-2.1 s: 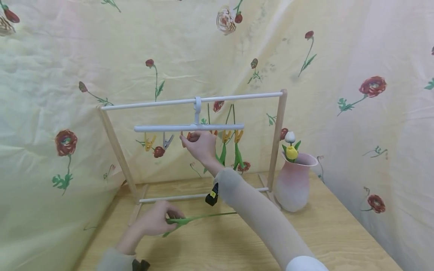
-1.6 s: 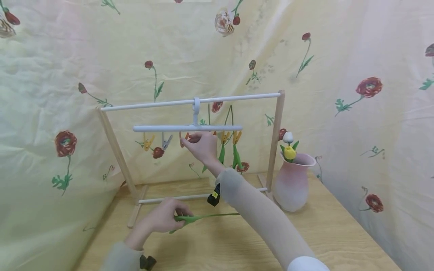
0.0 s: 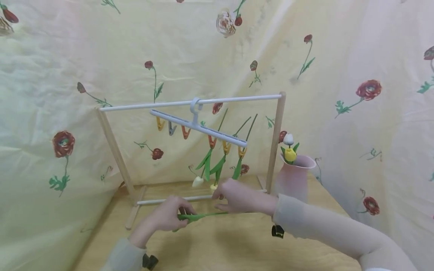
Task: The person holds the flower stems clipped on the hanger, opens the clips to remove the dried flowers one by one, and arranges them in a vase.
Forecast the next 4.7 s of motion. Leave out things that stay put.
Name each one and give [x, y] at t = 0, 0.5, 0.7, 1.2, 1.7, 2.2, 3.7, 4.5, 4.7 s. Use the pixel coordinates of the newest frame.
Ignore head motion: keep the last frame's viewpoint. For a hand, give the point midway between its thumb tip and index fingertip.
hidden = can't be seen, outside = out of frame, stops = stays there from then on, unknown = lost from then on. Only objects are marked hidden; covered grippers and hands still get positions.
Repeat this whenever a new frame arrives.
white tulip: [202, 216] [205, 215] [206, 214] [208, 215] [218, 196] [238, 149] [299, 135] [297, 156] [297, 156]
left hand: [199, 220] [202, 219] [203, 217] [206, 218] [206, 202] [198, 186] [217, 167] [221, 170] [222, 171]
right hand: [221, 204] [220, 213] [221, 215] [223, 215] [233, 197] [259, 154] [307, 141] [313, 129] [299, 126]

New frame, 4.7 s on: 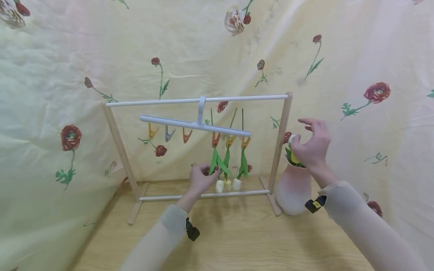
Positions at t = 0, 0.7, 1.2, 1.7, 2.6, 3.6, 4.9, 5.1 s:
cream-white tulip: [216, 156] [219, 156] [222, 157] [222, 158] [208, 178] [201, 215] [211, 208] [213, 206]
left hand: [226, 170] [230, 172] [234, 173] [235, 174] [208, 199] [189, 225] [202, 214] [205, 213]
right hand: [306, 127] [235, 145] [225, 143] [225, 140] [226, 139] [225, 142] [224, 208] [226, 205]

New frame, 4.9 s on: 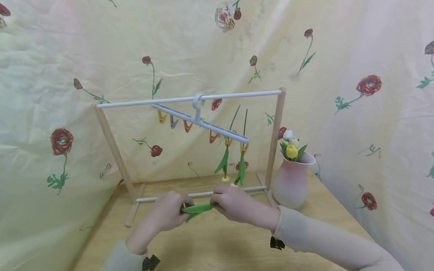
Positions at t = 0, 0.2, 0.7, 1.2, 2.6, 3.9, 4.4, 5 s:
cream-white tulip: [207, 207] [209, 205] [249, 159] [313, 108] [305, 142] [302, 151] stops
left hand: [199, 213] [201, 211] [200, 196] [205, 196] [230, 162] [232, 164] [236, 168] [236, 170]
right hand: [220, 206] [222, 203] [261, 163] [319, 110] [314, 144] [242, 148] [236, 148] [238, 145]

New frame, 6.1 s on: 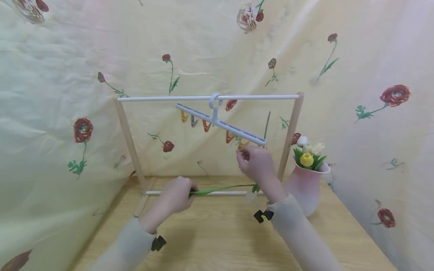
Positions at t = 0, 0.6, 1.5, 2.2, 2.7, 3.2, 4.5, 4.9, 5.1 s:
pale yellow tulip: [210, 191] [200, 183] [234, 153] [257, 129] [288, 114] [313, 110] [339, 143] [337, 152] [335, 155]
pinkish-white tulip: [256, 185] [256, 185] [256, 185] [256, 185] [256, 185] [256, 185] [256, 158] stops
left hand: [202, 196] [201, 184] [200, 170] [224, 176] [242, 179] [246, 167] [262, 174] stops
right hand: [244, 154] [212, 186] [249, 154] [273, 134] [303, 118] [325, 113] [348, 146] [344, 157] [342, 160]

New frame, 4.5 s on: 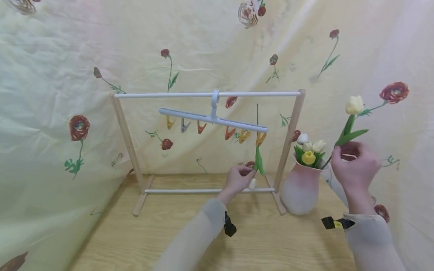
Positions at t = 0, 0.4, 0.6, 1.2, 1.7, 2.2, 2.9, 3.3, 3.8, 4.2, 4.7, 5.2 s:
pale yellow tulip: [341, 141] [339, 150] [336, 152] [327, 155] stops
pinkish-white tulip: [258, 156] [260, 156] [259, 157] [259, 157] [259, 156] [259, 156] [261, 157] [261, 159] [259, 160] [249, 173] [240, 199] [239, 201]
left hand: [263, 172] [263, 172] [264, 173] [264, 173] [264, 173] [264, 173] [266, 174] [266, 176] [263, 178] [247, 189] [229, 203] [223, 201]
right hand: [349, 144] [345, 155] [342, 157] [351, 149] [332, 139] [288, 139] [270, 142] [268, 143] [268, 143] [268, 145] [267, 147] [265, 154]

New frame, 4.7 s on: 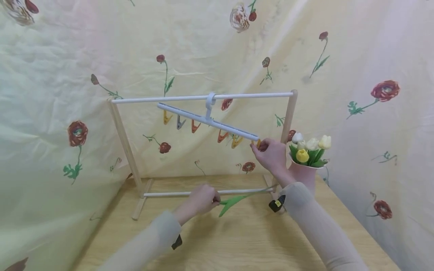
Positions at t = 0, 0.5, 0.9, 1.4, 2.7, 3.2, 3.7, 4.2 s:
pinkish-white tulip: [237, 199] [236, 201] [234, 196] [233, 191] [307, 124] [314, 126] [312, 141] hidden
left hand: [227, 204] [220, 201] [220, 194] [221, 191] [224, 188] stops
right hand: [262, 147] [260, 154] [240, 186] [238, 194] [310, 120] [321, 124] [318, 142] unknown

